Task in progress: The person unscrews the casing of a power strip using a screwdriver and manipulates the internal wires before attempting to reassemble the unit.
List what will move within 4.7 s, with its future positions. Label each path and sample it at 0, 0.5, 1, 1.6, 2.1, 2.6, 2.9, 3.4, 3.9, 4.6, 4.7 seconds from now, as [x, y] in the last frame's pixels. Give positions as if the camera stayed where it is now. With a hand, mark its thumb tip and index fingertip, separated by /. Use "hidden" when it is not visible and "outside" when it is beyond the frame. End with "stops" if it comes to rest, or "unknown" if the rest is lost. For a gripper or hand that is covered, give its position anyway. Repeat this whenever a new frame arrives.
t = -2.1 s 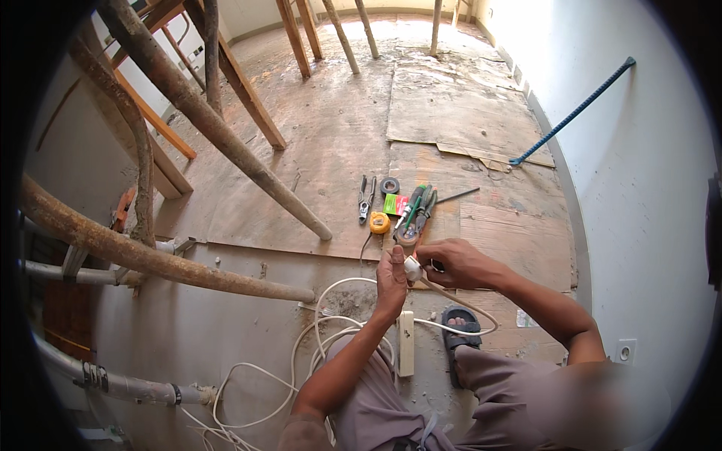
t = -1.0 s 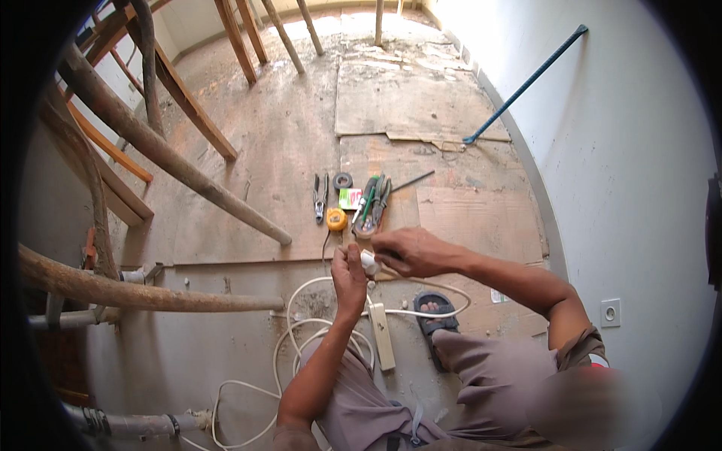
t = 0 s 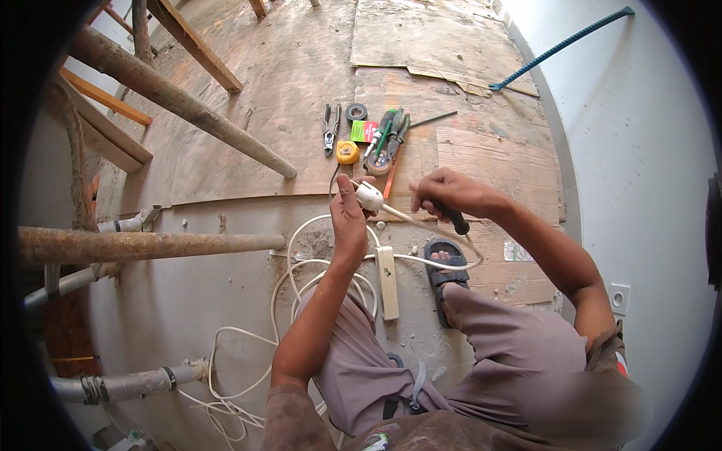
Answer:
white electrical plug with cord: [369, 196] [363, 203] [378, 201] [401, 191] [410, 177] [412, 182] [406, 182] [409, 184] [412, 180] [408, 180] [401, 178]
black-handled screwdriver: [453, 218] [435, 232] [413, 249] [410, 269] [422, 260] [423, 262] [419, 266] [421, 270] [425, 268] [435, 244] [441, 216]
left hand: [341, 178]/[370, 187] [322, 190]/[367, 193] [353, 191]/[376, 170] [394, 163]/[387, 174] [390, 160]/[397, 174] [397, 162]/[403, 175] [392, 161]/[400, 173] [392, 165]/[399, 174] [388, 167]/[401, 169] [393, 182]/[405, 163] [388, 178]/[400, 162]
right hand: [414, 192]/[418, 209] [373, 229]/[384, 231] [386, 223]/[385, 229] [409, 211]/[415, 226] [427, 185]/[426, 207] [427, 191]/[426, 213] [422, 192]/[421, 215] [430, 190]/[426, 215] [436, 184]/[433, 210] [416, 203]/[424, 219] [413, 209]/[423, 223]

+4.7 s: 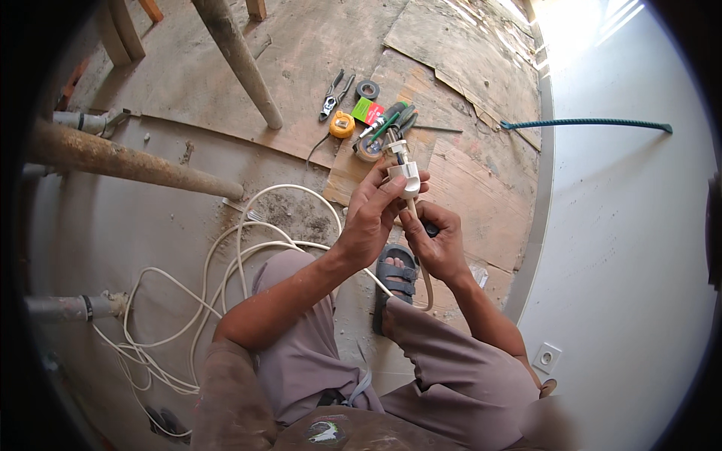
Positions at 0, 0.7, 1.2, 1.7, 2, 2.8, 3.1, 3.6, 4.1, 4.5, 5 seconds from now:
white electrical plug with cord: [406, 179] [368, 171] [345, 192] [343, 196] [359, 208] [366, 208] [366, 212] [363, 217] [365, 219] [377, 223] [376, 223]
black-handled screwdriver: [429, 232] [430, 246] [422, 216] [424, 216] [426, 210] [418, 177] [417, 180] [412, 180] [416, 184] [426, 182] [425, 184]
left hand: [397, 175]/[410, 163] [350, 161]/[385, 156] [324, 177]/[366, 184] [323, 183]/[364, 191] [332, 190]/[378, 205] [341, 190]/[386, 204] [344, 195]/[387, 205] [341, 199]/[385, 212] [340, 197]/[385, 216] [352, 200]/[398, 219] [351, 198]/[397, 219]
right hand: [404, 215]/[408, 232] [419, 183]/[401, 192] [368, 165]/[363, 168] [367, 165]/[368, 180] [383, 163]/[382, 176] [381, 177]/[386, 182] [378, 180]/[393, 187] [374, 186]/[384, 191] [380, 193]/[386, 194] [390, 190]/[398, 192] [387, 193]/[397, 195]

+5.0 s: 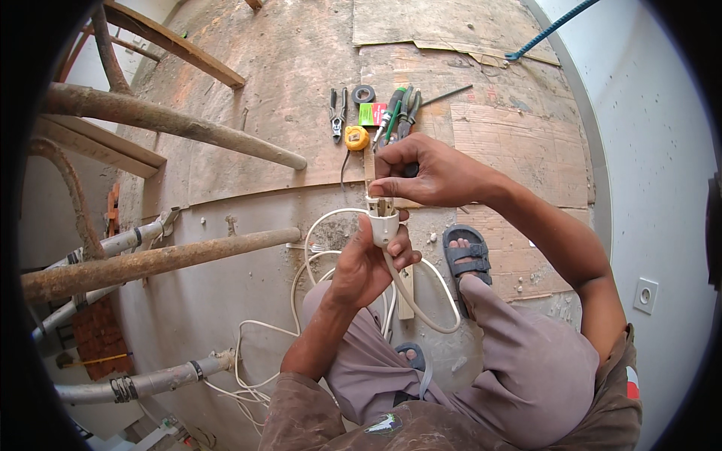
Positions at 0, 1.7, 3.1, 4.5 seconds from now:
white electrical plug with cord: [384, 227] [399, 226] [356, 219] [374, 218]
black-handled screwdriver: [412, 170] [434, 160] [517, 229] [422, 203]
left hand: [353, 213]/[408, 213] [376, 226]/[421, 225] [340, 205]/[366, 211] [356, 202]/[382, 205]
right hand: [374, 198]/[394, 192] [395, 177]/[410, 177] [479, 226]/[486, 229] [394, 213]/[388, 206]

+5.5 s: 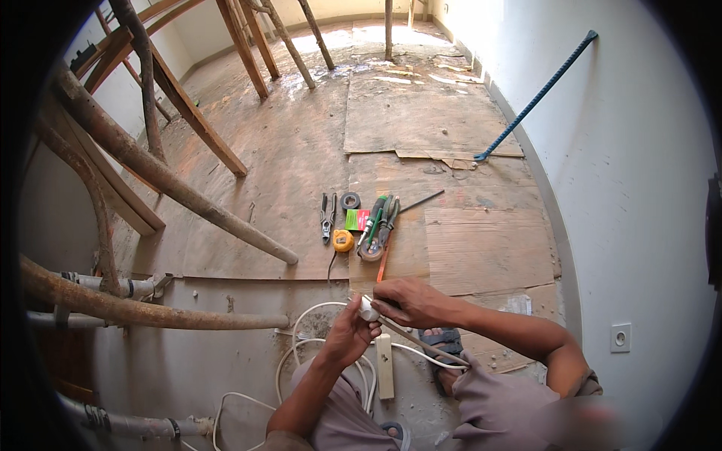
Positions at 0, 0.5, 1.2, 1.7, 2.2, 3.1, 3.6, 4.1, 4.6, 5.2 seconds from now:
white electrical plug with cord: [368, 309] [366, 315] [365, 313] [356, 319] [356, 319] [357, 320] [353, 322] stops
black-handled screwdriver: [420, 273] [435, 259] [426, 261] [422, 284] [421, 286] [421, 288] [417, 292] stops
left hand: [352, 294]/[373, 300] [351, 297]/[375, 309] [348, 292]/[373, 309] [344, 298]/[364, 318] [344, 297]/[363, 318] [347, 299]/[367, 319] [344, 301]/[363, 322] stops
right hand: [375, 305]/[384, 302] [504, 169]/[485, 206] [489, 180]/[471, 210] [438, 254]/[433, 246] [443, 271]/[430, 245] [445, 265]/[433, 252] [443, 274]/[431, 252] [443, 277]/[432, 253] [439, 280]/[428, 267] [441, 276]/[435, 279]

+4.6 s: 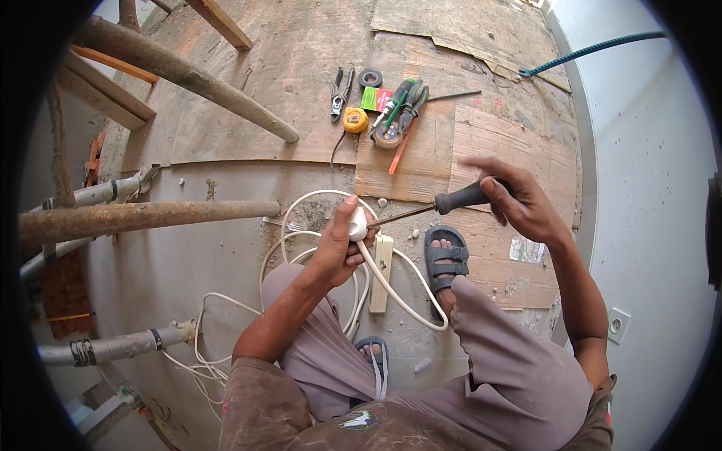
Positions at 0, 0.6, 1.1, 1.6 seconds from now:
white electrical plug with cord: [358, 224] [356, 218] [341, 219] [336, 222]
black-handled screwdriver: [446, 203] [445, 204] [431, 207] [423, 209]
left hand: [347, 195]/[368, 224] [346, 188]/[366, 217] [330, 189]/[352, 219] [324, 193]/[345, 222]
right hand: [482, 190]/[468, 170] [485, 185]/[473, 187] [471, 205]/[461, 176] [464, 197]/[451, 176]

